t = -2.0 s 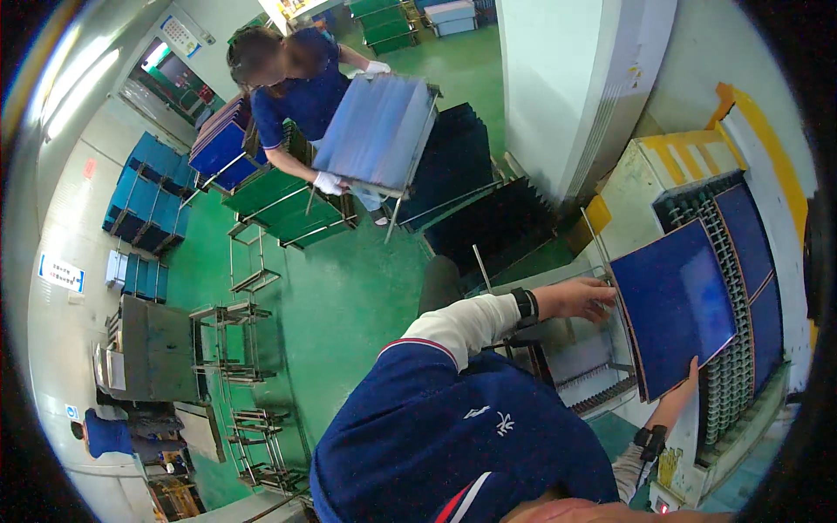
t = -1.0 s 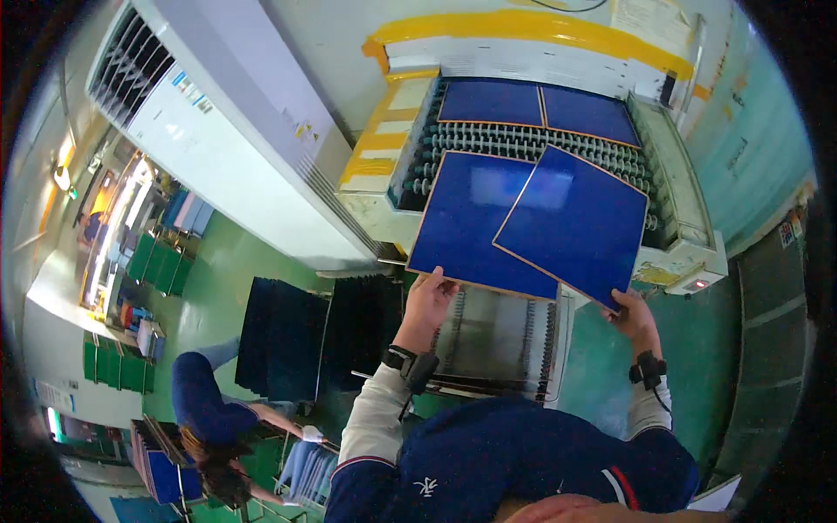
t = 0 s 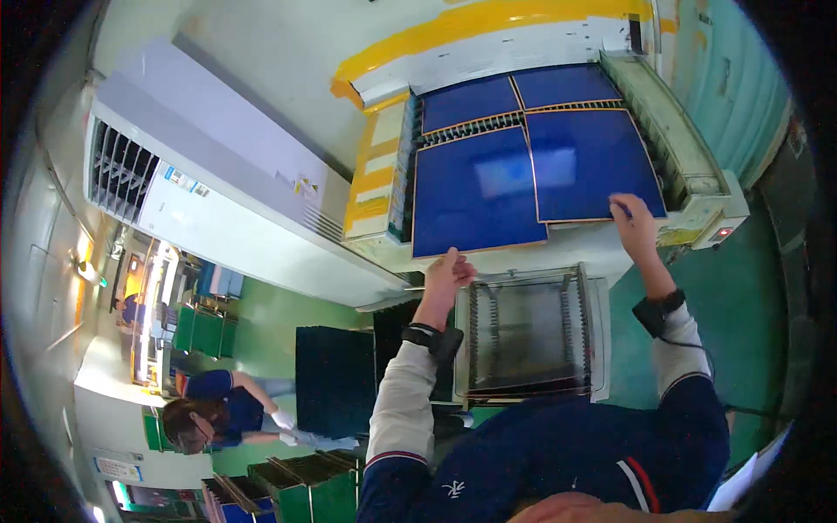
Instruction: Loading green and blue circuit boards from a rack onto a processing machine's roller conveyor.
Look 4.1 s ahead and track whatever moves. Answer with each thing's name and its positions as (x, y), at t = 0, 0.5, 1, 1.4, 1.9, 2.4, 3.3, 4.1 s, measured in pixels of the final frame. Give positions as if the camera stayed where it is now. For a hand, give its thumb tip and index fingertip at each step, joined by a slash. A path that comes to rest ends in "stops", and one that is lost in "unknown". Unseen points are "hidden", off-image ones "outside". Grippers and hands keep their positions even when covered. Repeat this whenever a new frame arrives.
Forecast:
blue circuit board: (476, 191) (473, 187) (477, 176) (477, 171) (473, 117) stops
blue circuit board: (591, 162) (599, 155) (593, 146) (586, 144) (566, 178) (543, 176) stops
left hand: (454, 249)/(464, 258) (492, 245)/(478, 221) (496, 226)/(480, 204) (493, 227)/(476, 205) (452, 339)/(446, 333) (476, 390)/(473, 390) (482, 393)/(475, 388) (483, 387)/(478, 386)
right hand: (614, 208)/(617, 197) (609, 202)/(616, 178) (605, 191)/(611, 168) (605, 184)/(613, 168) (598, 207)/(599, 195) (550, 388)/(545, 372) (554, 381)/(547, 374) (550, 373)/(550, 369)

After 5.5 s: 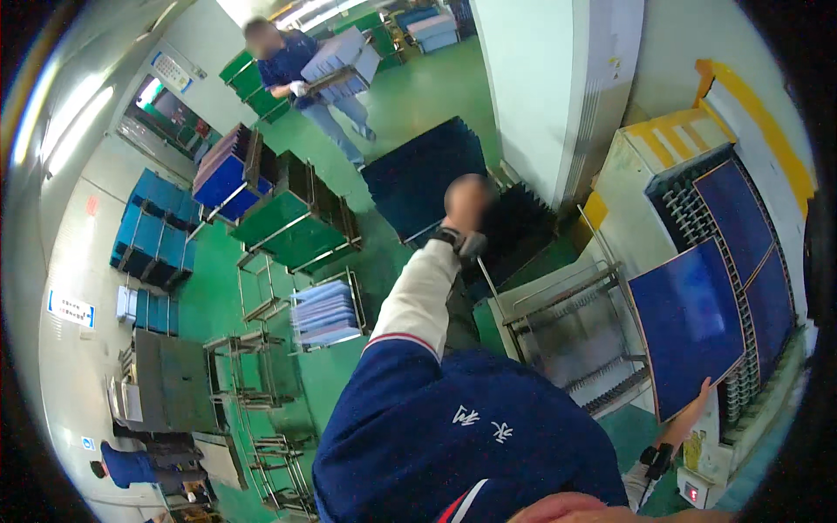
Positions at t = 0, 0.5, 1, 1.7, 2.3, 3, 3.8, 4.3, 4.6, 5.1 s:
blue circuit board: (688, 322) (670, 316) (672, 319) (676, 273) (680, 254) (692, 249) (719, 232) stops
blue circuit board: (691, 324) (675, 319) (679, 323) (708, 357) (728, 367) (732, 356) (754, 337) stops
left hand: (480, 177)/(474, 182) (627, 286)/(627, 292) (633, 281)/(631, 285) (633, 243)/(635, 245) (629, 229)/(630, 228) (650, 232)/(653, 229) (564, 292)/(556, 279) (545, 315)/(536, 314) (549, 315)/(535, 316) (540, 337)/(534, 317)
right hand: (709, 380)/(701, 373) (700, 373)/(692, 358) (672, 402)/(666, 387) (698, 427)/(695, 420) (698, 440)/(696, 435) (706, 441)/(702, 433) (622, 382)/(616, 380) (560, 383)/(559, 368) (557, 385)/(559, 370) (547, 384)/(555, 377)

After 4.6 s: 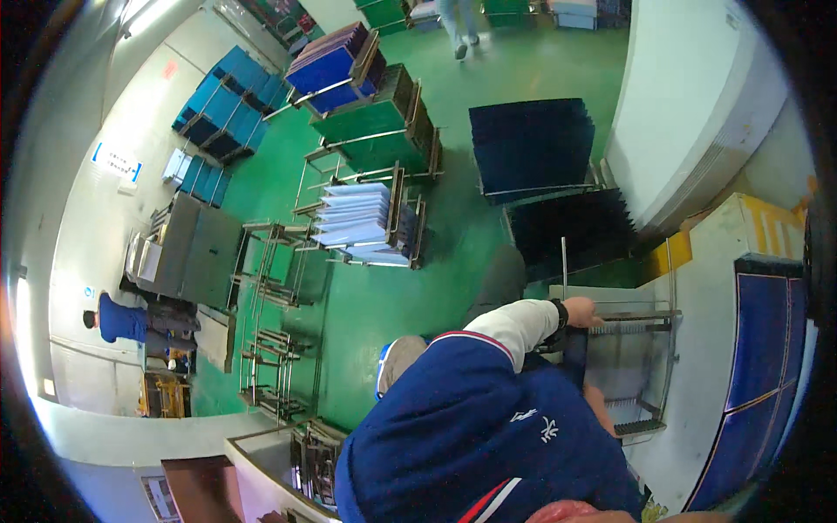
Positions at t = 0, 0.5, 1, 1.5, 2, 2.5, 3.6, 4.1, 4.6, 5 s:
blue circuit board: (574, 353) (571, 359) (575, 359) (642, 386) (680, 420) (682, 417) (698, 408) (705, 414) stops
left hand: (602, 327)/(588, 321) (586, 345)/(587, 322) (553, 338)/(571, 314) (561, 327)/(558, 314) (557, 316)/(549, 305) (557, 316)/(552, 309) (548, 316)/(544, 309) stops
right hand: (574, 396)/(581, 382) (568, 391)/(577, 388) (581, 400)/(586, 401) (645, 436)/(649, 430) (647, 462)/(656, 453) (642, 428)/(631, 417) (667, 419)/(657, 405) (679, 422)/(668, 407) stops

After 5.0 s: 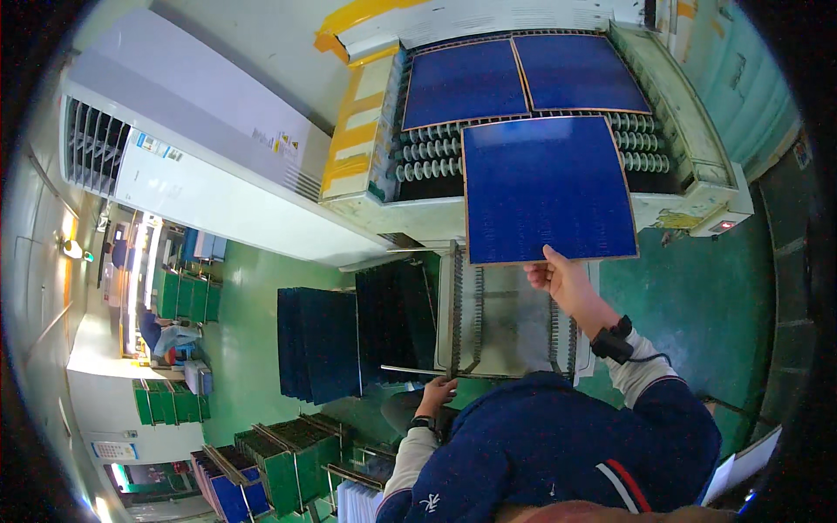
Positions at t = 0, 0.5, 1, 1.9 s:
blue circuit board: (548, 188) (543, 181) (548, 169) (556, 154)
left hand: (457, 381)/(453, 379) (458, 381)/(457, 381) (467, 378)/(460, 372) (450, 358)/(442, 358)
right hand: (549, 245)/(533, 262) (547, 239)/(535, 252) (555, 223)/(543, 235) (573, 248)/(572, 253)

